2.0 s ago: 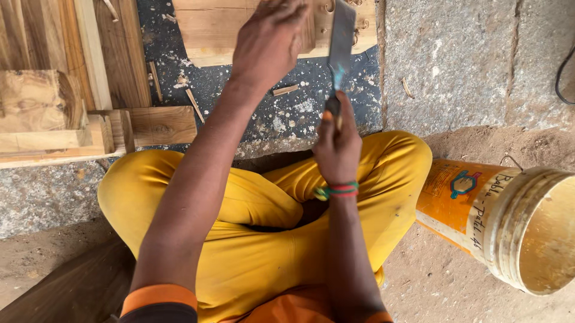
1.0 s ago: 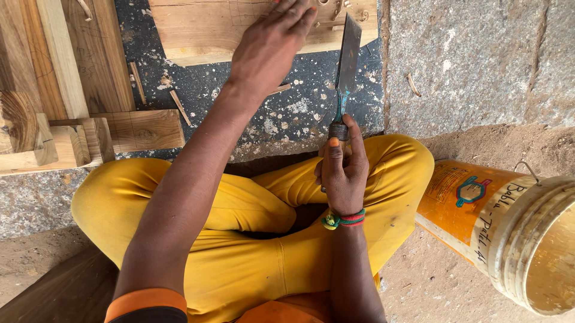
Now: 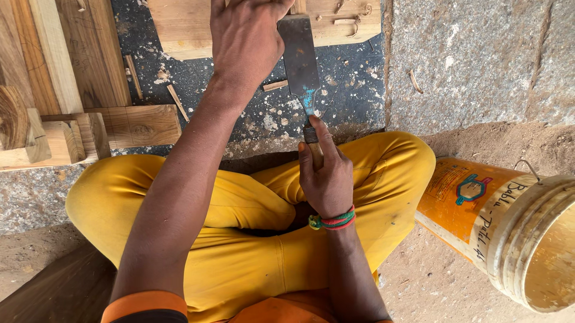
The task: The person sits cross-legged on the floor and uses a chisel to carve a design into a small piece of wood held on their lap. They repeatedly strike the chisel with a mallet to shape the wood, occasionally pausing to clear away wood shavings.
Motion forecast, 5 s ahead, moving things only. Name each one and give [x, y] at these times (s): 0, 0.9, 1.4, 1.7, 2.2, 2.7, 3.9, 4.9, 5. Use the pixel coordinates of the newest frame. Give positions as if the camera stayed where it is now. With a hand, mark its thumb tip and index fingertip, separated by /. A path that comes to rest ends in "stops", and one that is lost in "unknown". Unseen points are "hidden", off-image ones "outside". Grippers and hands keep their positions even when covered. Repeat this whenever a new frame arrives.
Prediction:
wide chisel with wooden handle: [306, 94] [304, 93] [298, 86] [299, 69] [345, 74] [343, 89] [307, 93] [330, 72] [341, 87]
small wooden workpiece: [297, 7] [296, 10] [297, 17] [298, 21] [299, 29] hidden hidden [295, 27] [296, 28]
left hand: [266, 25]/outside [268, 20]/outside [296, 59]/[296, 42] [293, 32]/[293, 23] [273, 33]/outside [290, 33]/[303, 4] unknown
right hand: [302, 144]/[314, 117] [300, 144]/[310, 112] [294, 130]/[307, 96] [294, 100]/[309, 67] [331, 119]/[346, 92] [330, 133]/[346, 110] [304, 142]/[314, 111] [315, 118]/[322, 95] [324, 129]/[334, 106]

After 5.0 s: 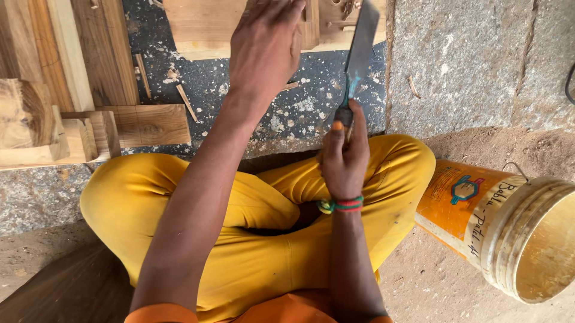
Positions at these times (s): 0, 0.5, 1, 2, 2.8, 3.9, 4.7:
wide chisel with wooden handle: [352, 83] [346, 89] [339, 91] [320, 96] [322, 95] [320, 79] [319, 63]
small wooden workpiece: [310, 24] hidden hidden [299, 29] [300, 27] hidden hidden
left hand: [293, 26]/outside [303, 30]/[309, 7] [298, 27]/[308, 6] [285, 15]/[288, 7] [293, 28]/[289, 18] [292, 31]/[291, 21] [292, 28]/[294, 23]
right hand: [336, 123]/[344, 101] [336, 133]/[346, 113] [330, 135]/[340, 115] [331, 134]/[326, 106] [333, 131]/[328, 104] [329, 111]/[325, 85] [329, 94]/[325, 67]

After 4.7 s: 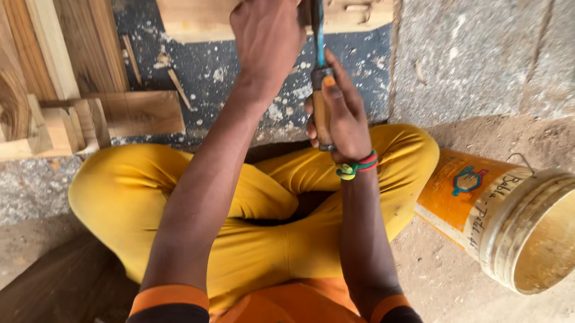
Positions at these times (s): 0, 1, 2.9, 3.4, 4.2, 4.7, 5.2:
wide chisel with wooden handle: [320, 49] [327, 87] [320, 81] [312, 78] [305, 54] [341, 82] [322, 63]
left hand: [291, 11]/[294, 4] outside [284, 5]/outside [305, 44]/[302, 26] [297, 15]/[295, 18] [268, 11]/outside [301, 33]/[307, 12]
right hand: [330, 84]/[327, 54] [321, 137]/[338, 109] [314, 128]/[323, 96] [311, 116]/[320, 83] [301, 82]/[313, 50] [334, 131]/[348, 105] [314, 113]/[324, 78]

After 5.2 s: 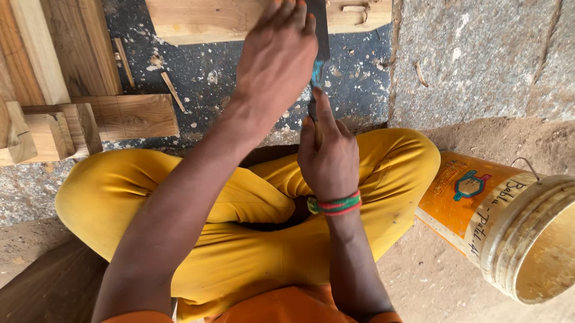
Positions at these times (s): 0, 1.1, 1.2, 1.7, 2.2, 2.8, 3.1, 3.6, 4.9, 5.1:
wide chisel with wooden handle: [317, 70] [324, 89] [320, 87] [315, 68] [306, 47] [340, 84] [324, 86] stops
small wooden workpiece: hidden [291, 14] hidden hidden hidden [304, 15] [297, 18] [295, 13] stops
left hand: [297, 38]/[302, 17] outside [273, 0]/outside [293, 32]/[304, 11] [288, 12]/[292, 4] [272, 10]/outside [277, 8]/outside unknown
right hand: [308, 121]/[319, 86] [321, 140]/[333, 113] [317, 138]/[328, 111] [308, 122]/[318, 88] [295, 89]/[307, 53] [330, 128]/[337, 106] [319, 132]/[332, 109] [315, 136]/[328, 111] stops

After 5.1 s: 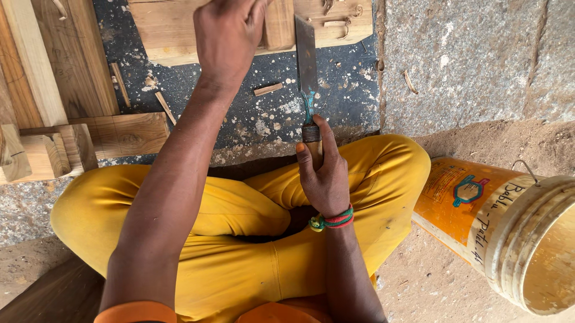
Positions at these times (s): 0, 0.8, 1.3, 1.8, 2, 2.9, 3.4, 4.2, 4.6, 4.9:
wide chisel with wooden handle: [308, 97] [315, 98] [307, 96] [296, 85] [292, 82] [341, 75] [304, 104] [299, 93] [295, 80] [292, 58]
left hand: outside [270, 19]/[271, 1] [254, 25]/[270, 6] [263, 29]/[279, 4] [282, 55]/[287, 31] [261, 21]/[263, 8] [260, 30]/[268, 24] [264, 32]/[276, 17] [286, 52]/[286, 31] [280, 25]/[283, 26]
right hand: [301, 145]/[317, 118] [305, 146]/[322, 118] [301, 150]/[317, 119] [287, 141]/[300, 102] [280, 132]/[295, 93] [312, 128]/[337, 96] [300, 154]/[314, 121] [292, 148]/[304, 111] [285, 132]/[294, 96] [280, 107]/[294, 67]

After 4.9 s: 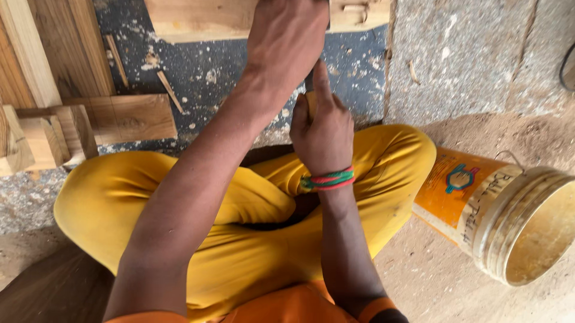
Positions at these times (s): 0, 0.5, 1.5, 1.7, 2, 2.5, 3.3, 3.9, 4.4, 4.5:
wide chisel with wooden handle: [316, 49] [346, 85] [318, 60] [317, 46] [361, 63] [323, 75] [306, 71] [334, 96] [335, 100] [334, 101]
small wooden workpiece: hidden [307, 17] [309, 14] [310, 13] [311, 12] [304, 8] [294, 1] outside [304, 3] [304, 5]
left hand: [303, 13]/[305, 14] [282, 4]/[281, 6] [305, 21]/[308, 9] [302, 19]/[304, 11] [285, 6]/[285, 4] [309, 33]/[316, 17] [286, 48]/[297, 26] [289, 29]/outside [281, 24]/[301, 9] [283, 25]/[303, 10]
right hand: [304, 100]/[322, 59] [336, 138]/[350, 109] [308, 109]/[324, 69] [305, 96]/[321, 56] [336, 111]/[355, 82] [313, 130]/[328, 94] [302, 123]/[312, 90] [320, 140]/[332, 118] stops

